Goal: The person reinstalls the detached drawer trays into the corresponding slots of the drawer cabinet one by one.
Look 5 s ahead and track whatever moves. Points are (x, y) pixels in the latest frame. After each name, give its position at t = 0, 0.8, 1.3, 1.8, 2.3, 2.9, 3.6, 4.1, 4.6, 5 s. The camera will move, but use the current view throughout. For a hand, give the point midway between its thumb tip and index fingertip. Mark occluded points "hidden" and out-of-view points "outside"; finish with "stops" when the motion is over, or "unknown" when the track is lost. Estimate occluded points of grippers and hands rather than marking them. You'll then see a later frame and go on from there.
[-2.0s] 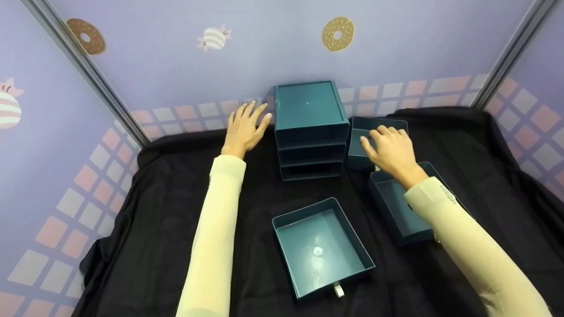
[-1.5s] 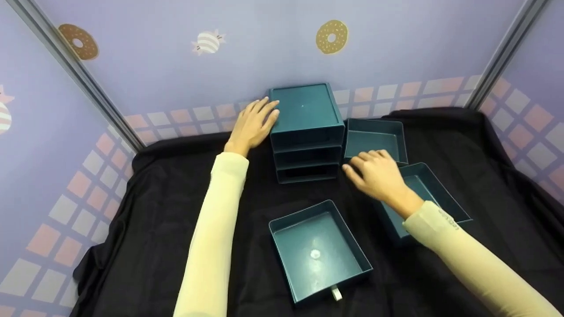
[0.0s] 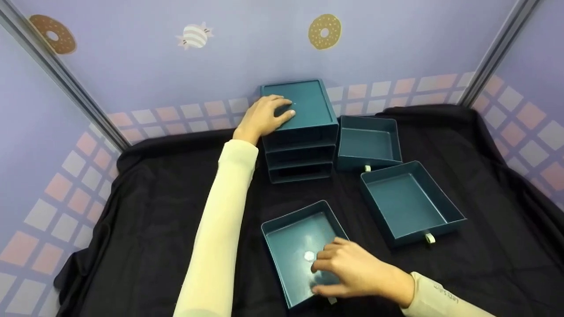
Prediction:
teal plastic drawer tray: (310, 252) (313, 253) (312, 254) (314, 247) (311, 235) (315, 220) (311, 213) (311, 206) (310, 203) (309, 200)
right hand: (310, 277) (318, 291) (317, 289) (319, 281) (314, 268) (312, 250) (306, 240) (306, 233) (304, 230) (304, 227)

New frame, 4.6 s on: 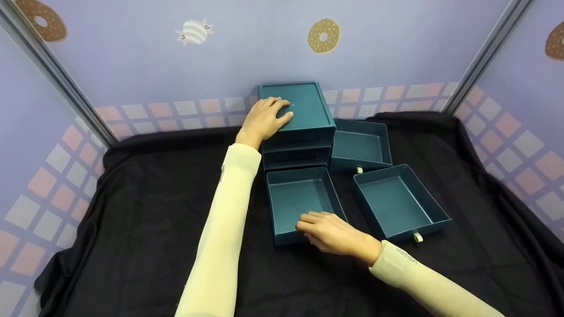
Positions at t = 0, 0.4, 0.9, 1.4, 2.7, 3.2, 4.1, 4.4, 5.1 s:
teal plastic drawer tray: (305, 203) (304, 200) (304, 197) (303, 194) (300, 187) (299, 186) (299, 184) stops
right hand: (301, 229) (301, 227) (299, 218) (298, 214) (292, 200) (293, 197) (294, 198) (293, 196) (293, 192)

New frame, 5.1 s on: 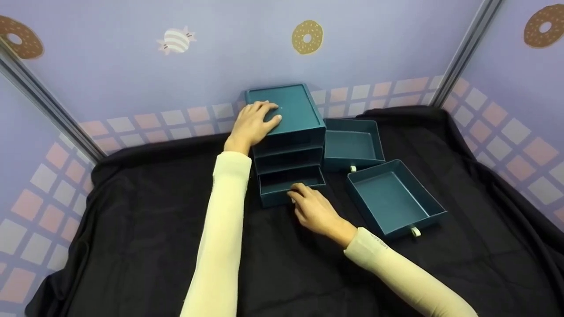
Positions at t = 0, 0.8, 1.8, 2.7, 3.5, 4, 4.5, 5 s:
right hand: (288, 195) (289, 199) (285, 203) (283, 194) (280, 192) (276, 192) (277, 191) (281, 197)

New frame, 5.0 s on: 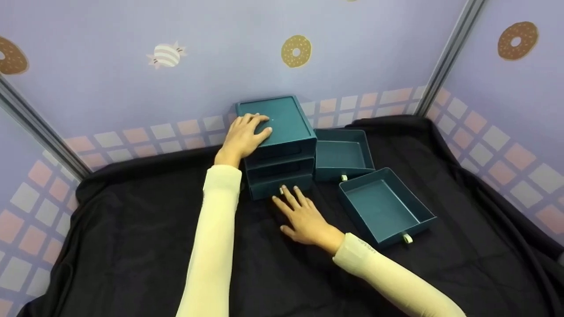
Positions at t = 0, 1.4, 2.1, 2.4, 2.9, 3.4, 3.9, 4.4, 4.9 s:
right hand: (274, 208) (304, 209) (331, 199) (339, 198) (366, 206) (391, 227) (398, 230) (396, 234) (391, 238)

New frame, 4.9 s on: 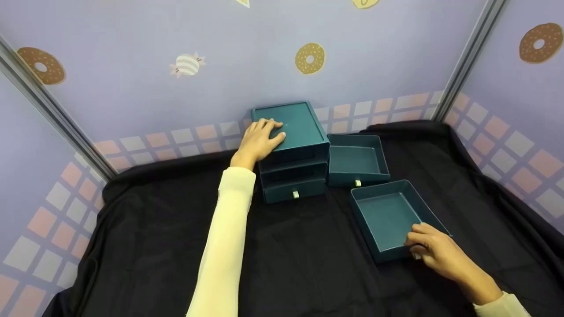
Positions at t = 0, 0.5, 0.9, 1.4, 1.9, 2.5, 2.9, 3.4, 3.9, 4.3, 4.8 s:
teal plastic drawer tray: (398, 221) (392, 220) (382, 221) (362, 221) (351, 221) (340, 219) (328, 220) (316, 218) (311, 214) (307, 210) (304, 205)
right hand: (406, 245) (403, 246) (391, 246) (375, 245) (361, 244) (340, 245) (326, 247) (314, 245) (310, 240) (305, 235) (302, 232)

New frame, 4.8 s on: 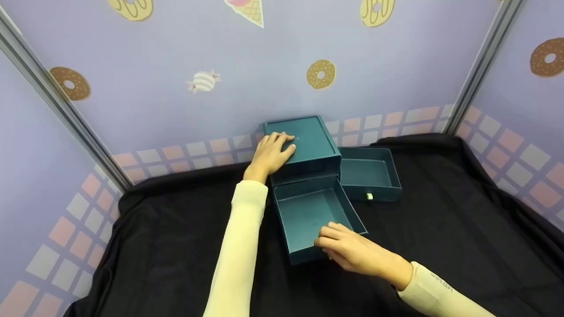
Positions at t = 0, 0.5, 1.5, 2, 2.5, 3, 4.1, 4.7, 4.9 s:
teal plastic drawer tray: (317, 217) (316, 214) (314, 212) (314, 209) (312, 206) (312, 206) (314, 206) (312, 201) (311, 200)
right hand: (315, 245) (312, 238) (310, 233) (309, 225) (307, 220) (312, 222) (313, 230) (312, 226) (313, 226)

